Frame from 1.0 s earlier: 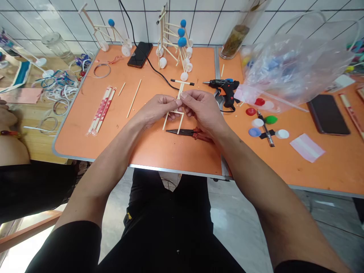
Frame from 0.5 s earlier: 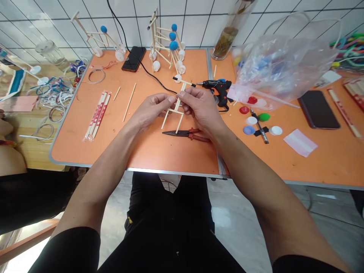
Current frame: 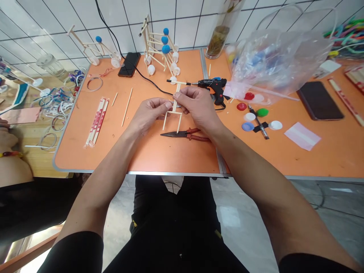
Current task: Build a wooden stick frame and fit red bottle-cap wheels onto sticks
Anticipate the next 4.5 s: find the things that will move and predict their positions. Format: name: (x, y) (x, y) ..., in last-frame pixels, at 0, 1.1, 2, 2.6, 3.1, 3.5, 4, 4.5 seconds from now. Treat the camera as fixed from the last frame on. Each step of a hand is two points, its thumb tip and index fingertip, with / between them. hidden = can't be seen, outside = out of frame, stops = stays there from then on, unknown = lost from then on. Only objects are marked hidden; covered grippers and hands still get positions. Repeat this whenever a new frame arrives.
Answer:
forked wooden stick frame with black-tipped handlebar: (176, 105) (174, 111) (172, 113) (172, 116) (167, 109) (164, 105) (155, 98) (129, 86)
left hand: (178, 101)/(171, 107) (181, 105)/(176, 114) (181, 108)/(172, 116) (180, 118)/(174, 118) (175, 110)/(169, 111) (172, 102)/(166, 108) (160, 97)/(157, 101) (133, 79)/(131, 87)
right hand: (167, 91)/(176, 101) (161, 94)/(176, 105) (161, 99)/(176, 107) (160, 102)/(174, 109) (163, 98)/(177, 108) (164, 100)/(175, 108) (172, 99)/(178, 103) (177, 106)/(175, 107)

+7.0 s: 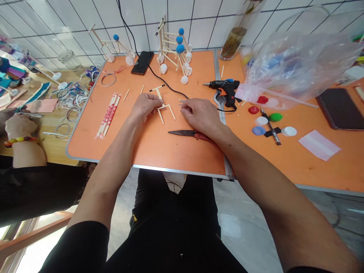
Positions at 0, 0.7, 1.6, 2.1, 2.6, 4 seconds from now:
forked wooden stick frame with black-tipped handlebar: (162, 102) (168, 100) (164, 92) (164, 92) (163, 91) (159, 93)
black hot glue gun: (227, 88) (227, 88) (228, 87) (230, 80) hidden (190, 92)
left hand: (164, 103)/(162, 104) (170, 102)/(167, 103) (168, 92)/(163, 95) (168, 91)/(162, 95) (167, 91)/(160, 94) (163, 92)/(156, 96)
right hand: (185, 110)/(182, 113) (180, 106)/(180, 108) (229, 98)/(239, 89) (229, 94)/(240, 82) unknown

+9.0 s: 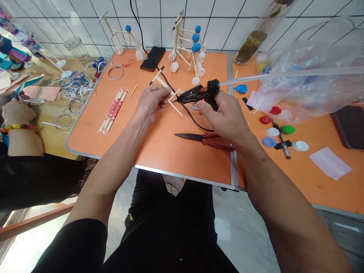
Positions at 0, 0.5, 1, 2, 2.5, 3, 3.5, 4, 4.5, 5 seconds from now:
forked wooden stick frame with black-tipped handlebar: (169, 91) (170, 90) (172, 89) (172, 89) (172, 88) (172, 87) (170, 89) (170, 88) (155, 82) (145, 99)
black hot glue gun: (205, 94) (226, 78) (225, 78) (226, 78) (225, 79) (226, 78) (226, 79) (225, 79) (236, 70) (227, 79)
left hand: (172, 88)/(166, 93) (173, 88)/(166, 93) (175, 87)/(167, 93) (175, 84)/(169, 92) (176, 80)/(169, 89) (175, 81)/(170, 88) (173, 86)/(168, 89) (169, 77)/(167, 85) (155, 66)/(160, 76) (163, 67)/(161, 84)
right hand: (193, 100)/(196, 103) (214, 84)/(218, 99) (213, 82)/(216, 95) (214, 83)/(214, 94) (213, 83)/(214, 95) (213, 82)/(215, 94) (211, 83)/(215, 94) (211, 83)/(213, 93) (228, 73)/(218, 91) (219, 86)/(206, 107)

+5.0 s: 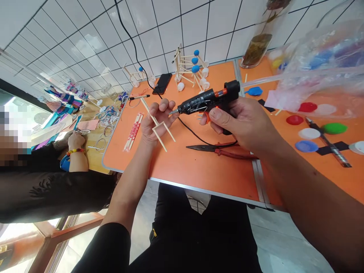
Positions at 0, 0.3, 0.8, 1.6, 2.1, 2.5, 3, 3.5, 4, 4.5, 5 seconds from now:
forked wooden stick frame with black-tipped handlebar: (155, 121) (157, 120) (161, 111) (165, 112) (165, 112) (166, 112) (166, 112) (166, 113) (166, 112) (166, 112) (170, 106)
black hot glue gun: (215, 99) (209, 106) (210, 106) (209, 105) (209, 105) (209, 105) (209, 104) (209, 104) (208, 105) (207, 106) (219, 96)
left hand: (166, 95)/(167, 107) (164, 97)/(163, 112) (156, 95)/(162, 107) (165, 94)/(167, 108) (161, 97)/(164, 106) (161, 97)/(166, 101) (161, 96)/(166, 103) (161, 97)/(166, 101) (162, 94)/(167, 101) (162, 95)/(165, 102) (166, 94)/(166, 101)
right hand: (205, 109)/(206, 122) (197, 118)/(200, 128) (197, 117)/(199, 124) (199, 114)/(201, 122) (200, 115)/(203, 123) (198, 115)/(204, 123) (198, 115)/(205, 123) (199, 115)/(205, 124) (197, 114)/(204, 123) (197, 116)/(201, 122) (206, 105)/(209, 114)

